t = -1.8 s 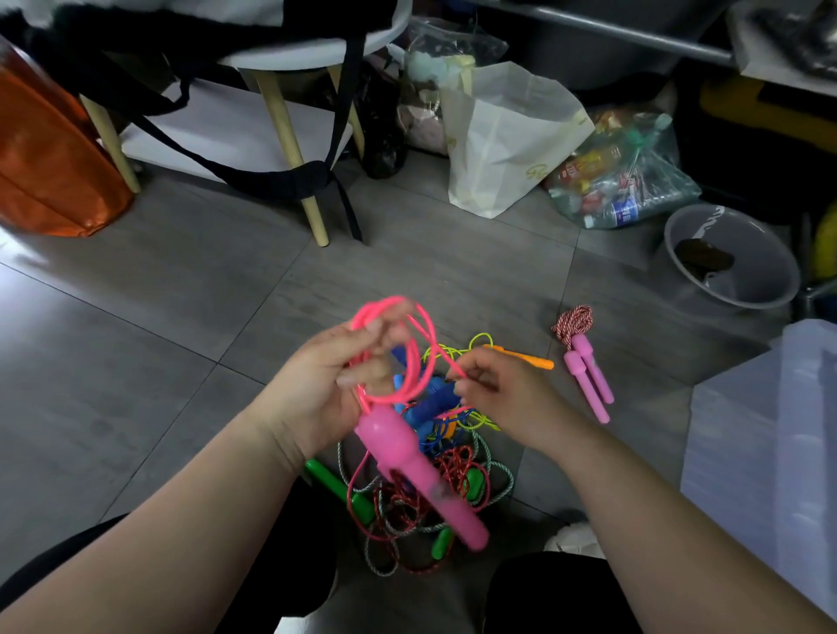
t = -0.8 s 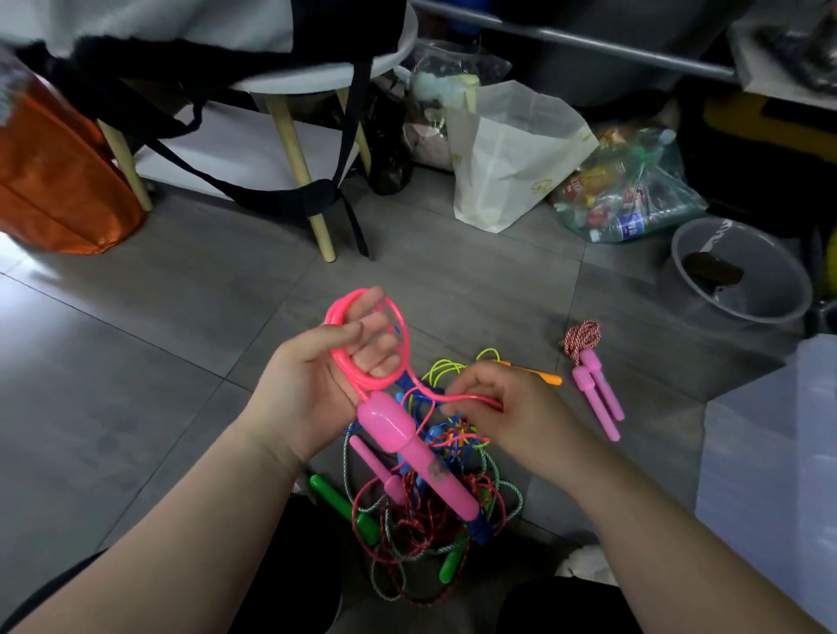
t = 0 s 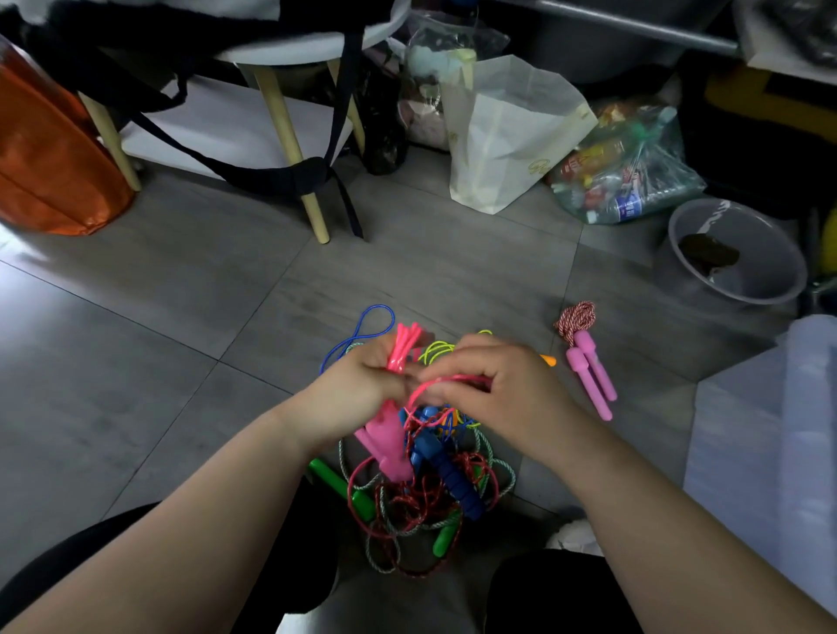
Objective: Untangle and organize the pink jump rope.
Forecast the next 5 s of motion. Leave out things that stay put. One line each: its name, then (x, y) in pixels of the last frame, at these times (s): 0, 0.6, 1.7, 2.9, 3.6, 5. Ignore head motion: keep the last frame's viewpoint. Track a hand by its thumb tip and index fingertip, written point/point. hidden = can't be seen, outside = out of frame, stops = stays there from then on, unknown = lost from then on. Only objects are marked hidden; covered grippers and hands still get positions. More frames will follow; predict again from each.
pink jump rope: (398, 399) (385, 369) (398, 417) (368, 394) (334, 322) (355, 341)
tangle of multicolored jump ropes: (425, 457) (425, 457) (425, 457) (425, 457) (425, 457) (423, 434)
left hand: (422, 409)/(448, 359) (381, 306)/(424, 281) (449, 411)/(422, 422) (414, 412)/(410, 405) (288, 257)/(325, 245) (372, 314)/(337, 362)
right hand: (417, 384)/(407, 376) (475, 358)/(472, 361) (446, 374)/(456, 365) (472, 399)/(480, 401) (458, 378)/(458, 394) (490, 290)/(471, 327)

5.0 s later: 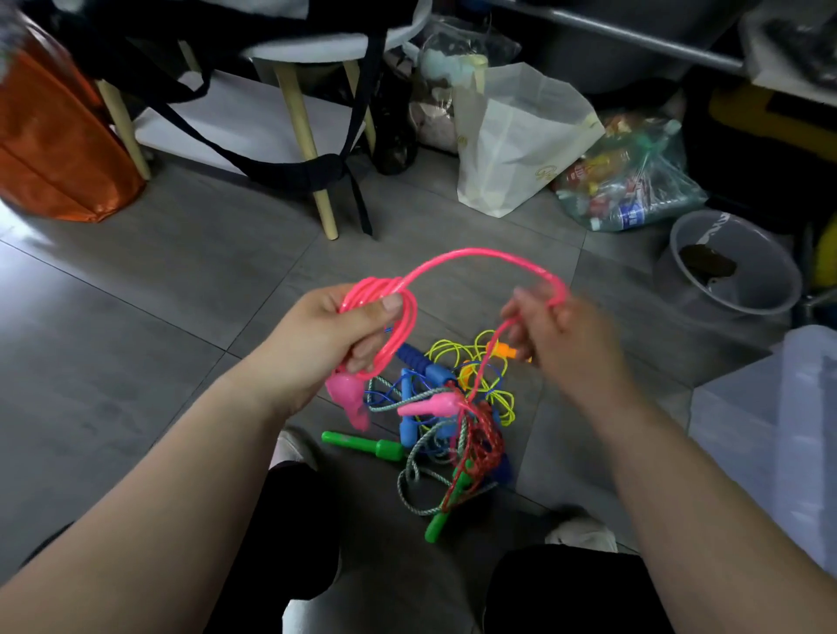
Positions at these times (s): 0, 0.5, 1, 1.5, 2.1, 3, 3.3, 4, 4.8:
pink jump rope: (386, 329) (371, 324) (339, 322) (301, 348) (308, 333) (363, 389) (387, 368) (384, 392) (424, 380)
tangle of multicolored jump ropes: (438, 425) (436, 421) (430, 416) (430, 416) (425, 409) (454, 573) (464, 512) (470, 550) (472, 436)
left hand: (409, 302)/(374, 347) (382, 274)/(384, 310) (330, 249)/(331, 285) (318, 293)/(314, 322) (325, 294)/(316, 325) (374, 360)/(353, 403) (394, 346)/(379, 383) (393, 343)/(393, 385) (418, 294)/(429, 331)
right hand: (512, 287)/(492, 321) (570, 258)/(554, 282) (522, 383)/(520, 388) (456, 406)/(462, 397) (487, 332)/(499, 346) (702, 242)/(663, 259) (660, 273)/(634, 278) (642, 243)/(632, 290) (450, 348)/(442, 337)

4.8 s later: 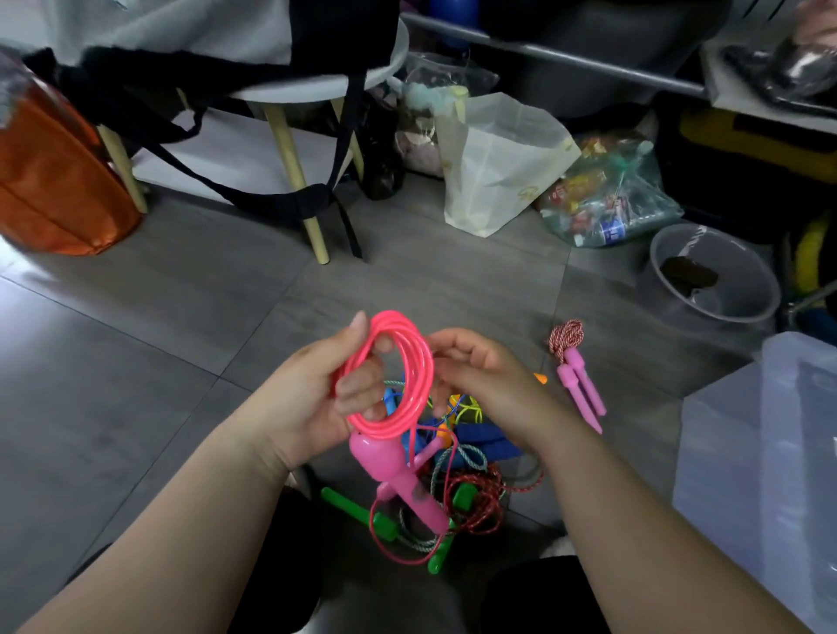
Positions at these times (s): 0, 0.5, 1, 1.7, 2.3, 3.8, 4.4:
pink jump rope: (392, 399) (310, 331) (332, 347) (390, 422) (387, 392) (389, 418) (290, 342)
left hand: (375, 319)/(392, 353) (248, 245)/(266, 276) (337, 301)/(348, 298) (409, 379)/(424, 401) (377, 318)/(425, 338) (390, 377)/(413, 392) (267, 283)/(299, 286)
right hand: (423, 367)/(412, 357) (437, 391)/(439, 385) (403, 394)/(395, 395) (428, 347)/(422, 350) (457, 342)/(447, 350) (424, 367)/(415, 365) (422, 400)/(412, 406)

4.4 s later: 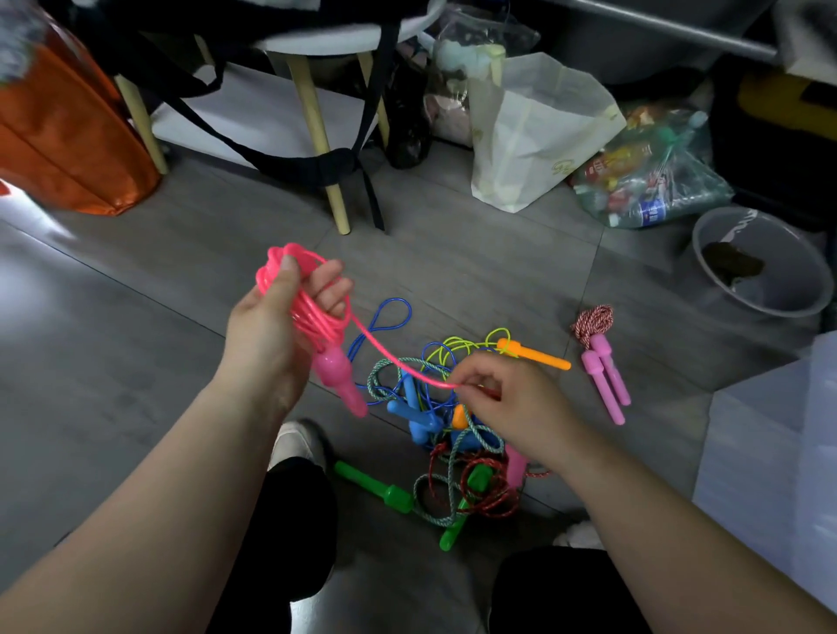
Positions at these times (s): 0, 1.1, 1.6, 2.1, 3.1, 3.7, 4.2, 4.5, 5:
pink jump rope: (316, 316) (414, 400) (378, 368) (404, 376) (413, 369) (420, 360) (415, 364) (411, 357) (415, 376)
left hand: (294, 251)/(327, 257) (446, 370)/(416, 378) (395, 313)/(375, 355) (418, 320)/(404, 352) (394, 287)/(439, 331) (405, 286)/(454, 323) (400, 289)/(390, 354) (394, 316)/(399, 322) (421, 320)/(396, 357)
right hand: (451, 384)/(442, 391) (461, 361)/(467, 365) (463, 365)/(475, 374) (508, 295)/(526, 283) (459, 317)/(512, 305) (411, 408)/(394, 365) (433, 369)/(428, 350) (448, 365)/(433, 345) (458, 370)/(449, 351)

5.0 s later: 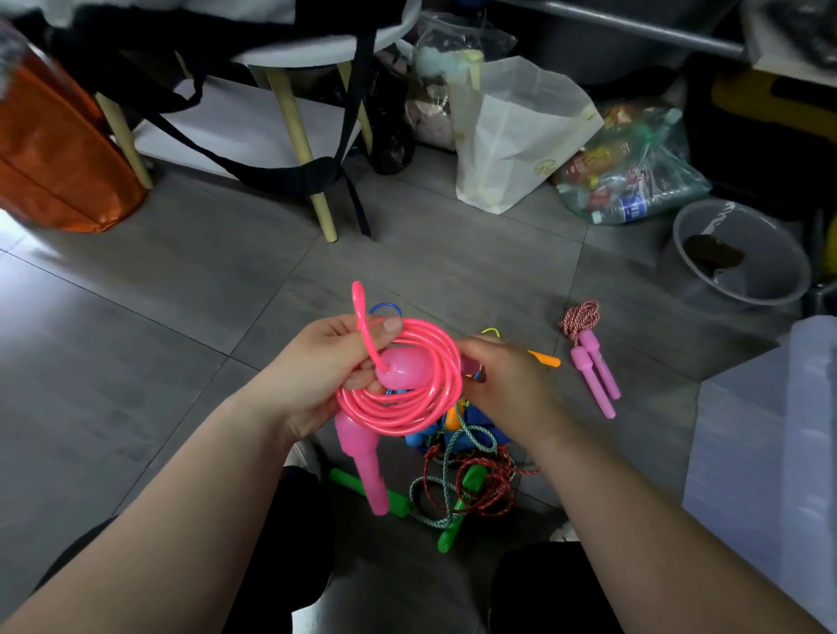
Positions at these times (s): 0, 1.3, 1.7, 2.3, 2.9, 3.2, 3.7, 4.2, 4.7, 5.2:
pink jump rope: (399, 379) (366, 370) (385, 364) (413, 361) (423, 361) (417, 359) (427, 370) (403, 359) (412, 354) (419, 355)
left hand: (400, 323)/(377, 362) (367, 312)/(363, 344) (393, 318)/(372, 344) (406, 318)/(419, 333) (423, 332)/(430, 336) (417, 322)/(437, 324) (421, 359)/(430, 333) (392, 340)/(403, 314) (401, 330)/(413, 304) (392, 332)/(411, 312)
right hand: (443, 371)/(434, 353) (523, 368)/(534, 378) (486, 318)/(459, 336) (445, 316)/(448, 320) (414, 333)/(431, 309) (413, 349)/(416, 314) (466, 288)/(471, 287) (409, 360)/(429, 340) (440, 329)/(428, 308) (419, 339)/(417, 332)

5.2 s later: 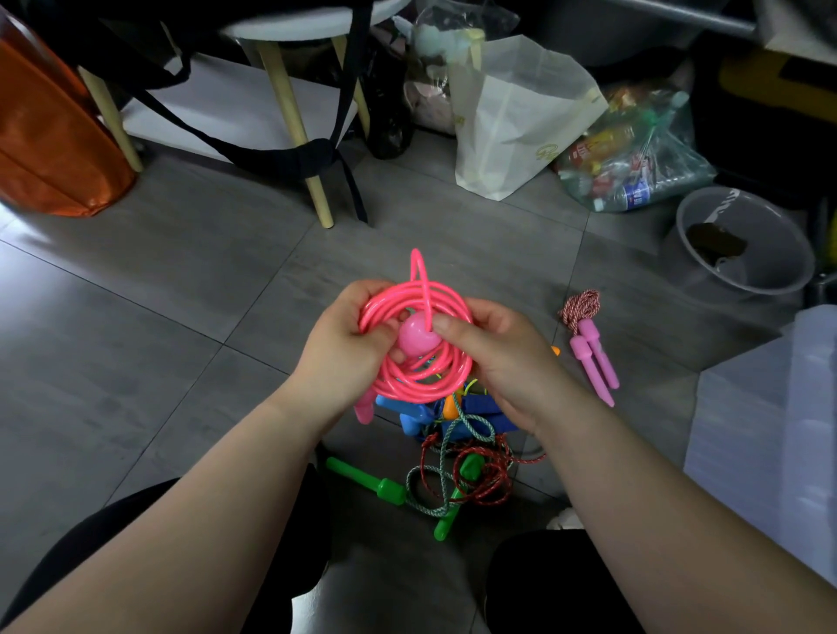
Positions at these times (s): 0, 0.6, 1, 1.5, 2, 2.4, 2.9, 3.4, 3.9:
pink jump rope: (416, 342) (418, 344) (418, 347) (422, 355) (405, 340) (413, 346) (413, 343) (390, 326) (412, 323)
left hand: (389, 318)/(407, 297) (399, 316)/(412, 295) (409, 320)/(419, 295) (407, 334)/(424, 313) (390, 321)/(398, 298) (400, 327)/(414, 319) (396, 320)/(415, 304) (382, 308)/(393, 296) (396, 302)/(397, 277)
right hand: (416, 326)/(414, 318) (404, 346)/(395, 334) (410, 342)/(414, 330) (407, 342)/(409, 329) (421, 323)/(419, 329) (403, 377)/(393, 334) (408, 379)/(413, 362) (414, 365)/(406, 342) (427, 342)/(427, 324)

